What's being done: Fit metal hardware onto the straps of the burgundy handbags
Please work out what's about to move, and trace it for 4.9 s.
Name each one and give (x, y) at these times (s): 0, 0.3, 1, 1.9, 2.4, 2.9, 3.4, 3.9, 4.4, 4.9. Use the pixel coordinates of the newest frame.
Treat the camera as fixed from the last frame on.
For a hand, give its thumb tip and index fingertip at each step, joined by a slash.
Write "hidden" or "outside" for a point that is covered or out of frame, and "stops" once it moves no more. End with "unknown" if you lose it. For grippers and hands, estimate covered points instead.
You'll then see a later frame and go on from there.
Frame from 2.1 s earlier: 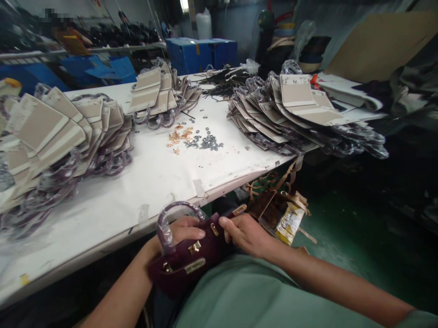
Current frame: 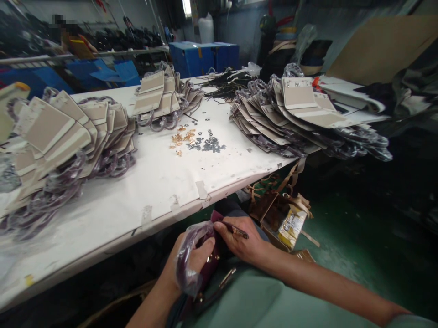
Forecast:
burgundy handbag panel with beige backing: (209, 269) (189, 259) (191, 252) (198, 246) (176, 244) (140, 306) hidden (165, 216) (202, 205) (213, 199)
small metal hand tool: hidden (255, 243) (242, 242) (241, 241) (211, 271) outside hidden hidden hidden hidden
left hand: (214, 237)/(216, 237) (198, 232)/(206, 232) unknown
right hand: (216, 224)/(227, 239) (217, 206)/(227, 233) (217, 202)/(229, 226) (223, 200)/(231, 221) (208, 218)/(216, 221) (126, 321)/(122, 263) unknown

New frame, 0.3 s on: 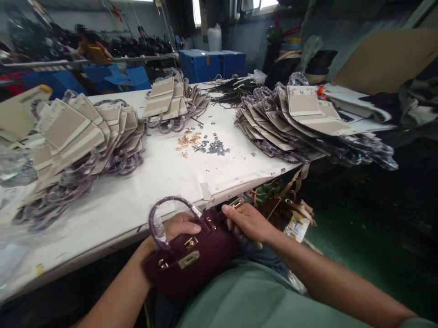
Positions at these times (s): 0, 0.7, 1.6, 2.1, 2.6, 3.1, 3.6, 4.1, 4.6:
burgundy handbag panel with beige backing: (193, 257) (195, 251) (202, 246) (182, 241) (152, 292) outside (177, 211) (207, 206) (217, 200)
small metal hand tool: (258, 244) (245, 243) (243, 243) (215, 269) outside hidden hidden hidden hidden
right hand: (222, 207)/(231, 234) (221, 203)/(232, 228) (227, 202)/(234, 223) (213, 218)/(220, 221) (140, 304)/(137, 252) (136, 268)/(138, 224) (133, 105)/(144, 123) (169, 197)/(166, 198) (175, 180)/(179, 178)

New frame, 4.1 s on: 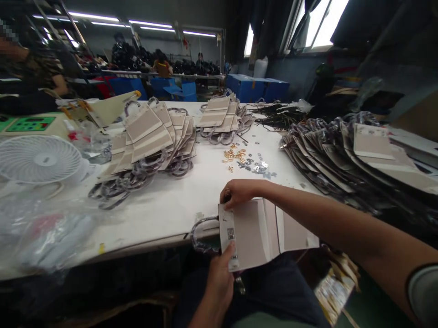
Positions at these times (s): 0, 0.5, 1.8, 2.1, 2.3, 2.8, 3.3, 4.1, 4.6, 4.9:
burgundy handbag panel with beige backing: (267, 230) (277, 227) (283, 223) (284, 225) (284, 226) (285, 229) (286, 224) (287, 227) (284, 226) (281, 228)
small metal hand tool: hidden hidden (245, 201) (234, 215) (240, 212) (251, 217) (256, 197) (274, 216) (272, 219) (269, 218)
left hand: (238, 244)/(239, 243) (245, 233)/(243, 231) (245, 231)/(241, 231) (244, 231)/(240, 233) (244, 233)/(241, 233) (244, 233)/(242, 232) (238, 237)/(235, 232) (233, 223)/(232, 209) stops
right hand: (229, 209)/(224, 208) (236, 192)/(238, 191) (230, 201)/(242, 214) (219, 214)/(236, 223) (228, 212)/(243, 220) (238, 207)/(246, 222) (249, 185)/(253, 198) (242, 209)/(241, 212) (241, 209)/(241, 211) (239, 210)/(238, 209)

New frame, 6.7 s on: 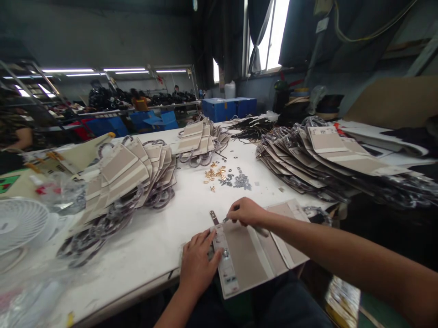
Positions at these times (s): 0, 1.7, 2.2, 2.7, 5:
burgundy handbag panel with beige backing: (260, 248) (242, 253) (236, 250) (274, 249) (272, 245)
small metal hand tool: (260, 230) hidden hidden (231, 230) (208, 223)
left hand: (217, 248)/(215, 231) (228, 242)/(225, 250) (229, 238)/(222, 245) (218, 234)/(216, 241) (217, 229)/(214, 235)

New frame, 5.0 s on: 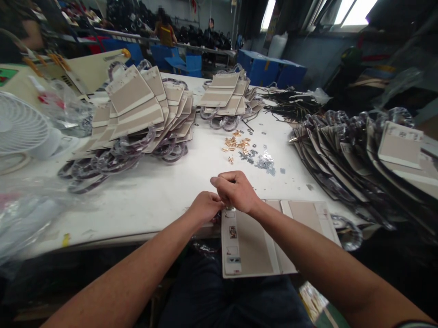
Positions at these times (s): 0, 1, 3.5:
burgundy handbag panel with beige backing: (277, 237) (280, 237) outside
small metal hand tool: (228, 199) (242, 195) (269, 189)
right hand: (212, 182)/(227, 198) (241, 169)/(247, 193) (263, 189)/(261, 193)

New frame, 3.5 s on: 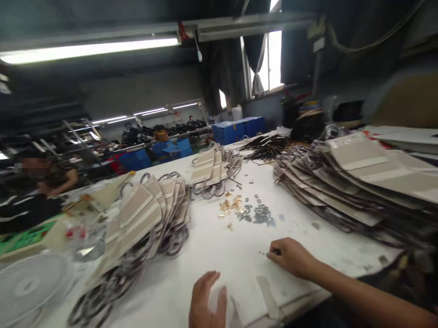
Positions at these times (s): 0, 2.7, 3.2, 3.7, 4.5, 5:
burgundy handbag panel with beige backing: (137, 219) outside outside outside outside outside
small metal hand tool: (276, 251) hidden hidden outside outside hidden

